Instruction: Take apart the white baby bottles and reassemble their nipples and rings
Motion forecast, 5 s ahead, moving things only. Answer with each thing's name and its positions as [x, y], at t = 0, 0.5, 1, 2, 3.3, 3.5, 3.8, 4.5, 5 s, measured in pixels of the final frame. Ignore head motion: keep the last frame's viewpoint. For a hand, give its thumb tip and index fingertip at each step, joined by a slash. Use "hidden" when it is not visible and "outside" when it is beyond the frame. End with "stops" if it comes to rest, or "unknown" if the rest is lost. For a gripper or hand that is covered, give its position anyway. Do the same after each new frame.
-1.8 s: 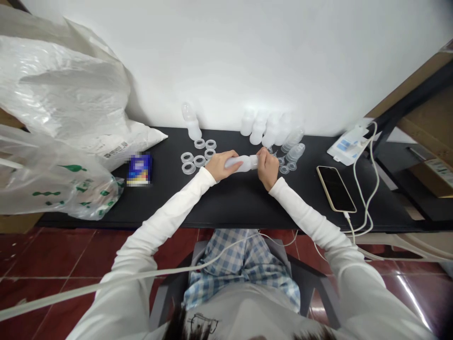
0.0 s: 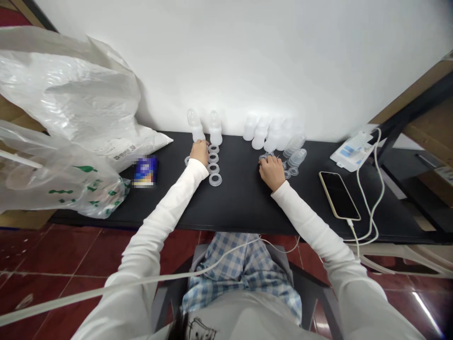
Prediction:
white bottle screw ring: [203, 146] [204, 143] [240, 154] [250, 160] [245, 168] [245, 168] [247, 163] stops
clear silicone nipple: [263, 158] [263, 158] [255, 156] [251, 162] [246, 170] [245, 170] [247, 165] stops
left hand: [207, 148]/[211, 147] [206, 144]/[207, 140] [236, 148]/[239, 155] [248, 161]/[246, 157] [247, 168]/[242, 165] stops
right hand: [262, 165]/[261, 164] [263, 166]/[262, 163] [257, 158]/[256, 157] [253, 158]/[256, 159] [245, 165]/[246, 166] [245, 166]/[247, 167] [248, 163]/[247, 161] stops

